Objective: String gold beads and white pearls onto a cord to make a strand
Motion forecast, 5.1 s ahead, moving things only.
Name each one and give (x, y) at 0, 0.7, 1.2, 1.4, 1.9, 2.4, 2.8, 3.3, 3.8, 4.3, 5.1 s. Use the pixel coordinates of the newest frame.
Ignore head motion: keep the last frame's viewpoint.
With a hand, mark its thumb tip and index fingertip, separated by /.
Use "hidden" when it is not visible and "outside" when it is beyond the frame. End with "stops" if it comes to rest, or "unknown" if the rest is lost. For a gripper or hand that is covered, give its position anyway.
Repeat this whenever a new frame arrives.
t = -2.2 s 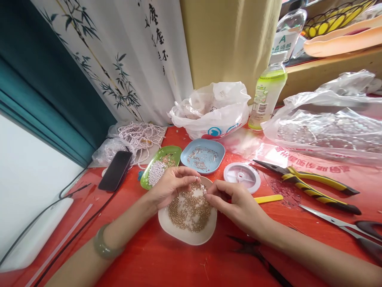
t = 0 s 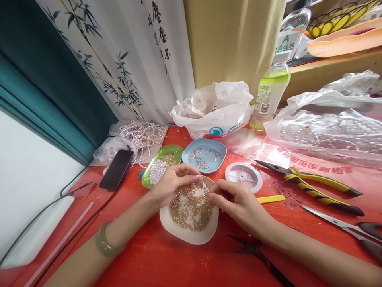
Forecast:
cord strung with gold beads and white pearls: (207, 190) (207, 190) (207, 190) (207, 189) (208, 187) (208, 188) (248, 234) (243, 235) (239, 230) (241, 231) (244, 235)
left hand: (199, 177)/(199, 175) (201, 180)/(199, 177) (202, 182)/(201, 177) (201, 181)/(201, 179) (201, 181)/(201, 179) (203, 183)/(201, 178) (201, 180)/(201, 182) (203, 180)/(201, 184) (198, 200)/(204, 206) (201, 202)/(202, 205) (202, 179)/(201, 177)
right hand: (211, 194)/(210, 203) (212, 194)/(211, 203) (211, 193)/(211, 203) (210, 193)/(211, 203) (213, 191)/(215, 200) (212, 191)/(213, 200) (211, 191)/(210, 201) (209, 196)/(209, 204) (213, 184)/(214, 191) (212, 187)/(213, 193) (212, 195)/(213, 200)

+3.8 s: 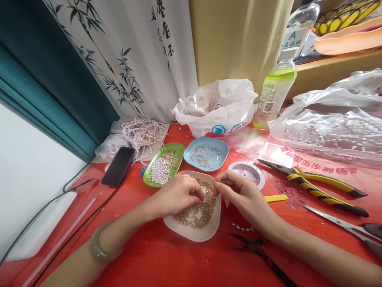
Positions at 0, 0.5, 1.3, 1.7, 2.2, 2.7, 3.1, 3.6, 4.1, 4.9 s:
cord strung with gold beads and white pearls: (242, 228) (243, 230) (246, 233) stops
small gold bead: hidden hidden (202, 176) (203, 177) (204, 178) (206, 183) hidden hidden hidden hidden
left hand: (200, 198)/(205, 204) (202, 200)/(204, 203) (204, 177)/(203, 175) (203, 178)/(202, 175) (204, 179)/(204, 177) (206, 184)/(206, 176) (187, 160)/(187, 159) (169, 157)/(172, 157) (171, 156)/(173, 156) (203, 176)/(203, 173)
right hand: (215, 182)/(216, 189) (215, 185)/(215, 191) (214, 193)/(215, 199) (213, 194)/(213, 201) stops

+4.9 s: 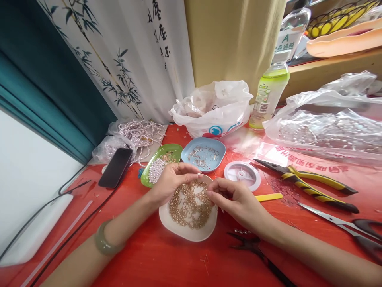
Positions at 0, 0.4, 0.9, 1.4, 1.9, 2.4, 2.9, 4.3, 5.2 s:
white pearl: (199, 175) (201, 177) (200, 177) (201, 179) (202, 179) (203, 179) (200, 173) (204, 179) (206, 181)
left hand: (200, 176)/(200, 173) (201, 179)/(199, 175) (200, 180)/(198, 174) (201, 180)/(200, 176) (202, 181)/(201, 178) (202, 181)/(201, 178) (199, 174)/(200, 171) (203, 181)/(202, 178) (204, 182)/(205, 181)
right hand: (208, 193)/(209, 200) (209, 193)/(209, 201) (210, 194)/(209, 201) (210, 195)/(209, 202) (210, 193)/(210, 200) (211, 192)/(211, 200) (211, 193)/(211, 200) (211, 193)/(212, 199) (207, 191)/(206, 191)

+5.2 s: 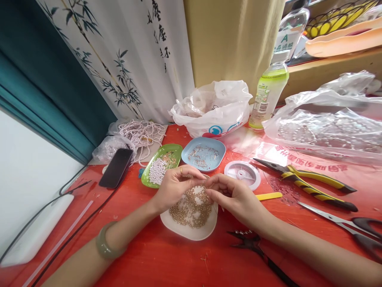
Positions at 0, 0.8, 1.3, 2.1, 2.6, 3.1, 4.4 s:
right hand: (207, 190)/(206, 190) (212, 191)/(211, 198) (212, 190)/(211, 197) (209, 187)/(208, 193) (209, 187)/(207, 194) (209, 188)/(206, 193) (211, 186)/(207, 190)

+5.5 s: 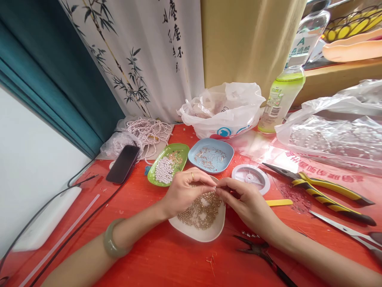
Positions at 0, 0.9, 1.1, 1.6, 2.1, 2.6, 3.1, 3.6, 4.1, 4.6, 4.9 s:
cord strung with gold beads and white pearls: (251, 235) (250, 235) (249, 233) (249, 232) (248, 231) (248, 232) (245, 230) (245, 230) (248, 237) stops
small gold bead: hidden hidden hidden hidden hidden hidden hidden (206, 191) (209, 183) stops
left hand: (216, 189)/(217, 187) (217, 189)/(218, 187) (217, 189)/(219, 188) (217, 189)/(218, 187) (214, 185)/(217, 184) (210, 175)/(211, 178) (204, 197)/(207, 198) (206, 191)/(206, 193) (211, 185)/(210, 185) stops
right hand: (216, 189)/(213, 193) (218, 189)/(213, 193) (219, 188)/(214, 191) (218, 188)/(215, 192) (216, 190)/(210, 189) (218, 188)/(218, 197) (219, 185)/(219, 191) (219, 186)/(219, 192) (220, 195)/(219, 202) stops

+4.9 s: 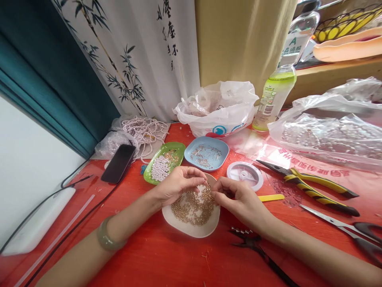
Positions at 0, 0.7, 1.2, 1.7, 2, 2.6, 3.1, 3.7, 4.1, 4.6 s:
cord strung with gold beads and white pearls: (242, 231) (241, 231) (242, 231) (241, 231) (241, 231) (241, 231) (240, 228) (233, 219) stops
left hand: (207, 180)/(206, 180) (206, 182)/(207, 181) (207, 182)/(207, 181) (207, 183)/(208, 182) (208, 182)/(208, 182) (208, 183)/(208, 183) (205, 181)/(208, 171) (167, 165)/(169, 164) (172, 166)/(173, 166) (202, 176)/(202, 174)
right hand: (215, 193)/(215, 201) (217, 194)/(216, 201) (217, 195)/(216, 202) (217, 196)/(217, 202) (217, 195)/(217, 201) (216, 195)/(216, 202) (213, 190)/(212, 198) (213, 183)/(214, 191) (213, 184)/(211, 187) (211, 188)/(211, 195)

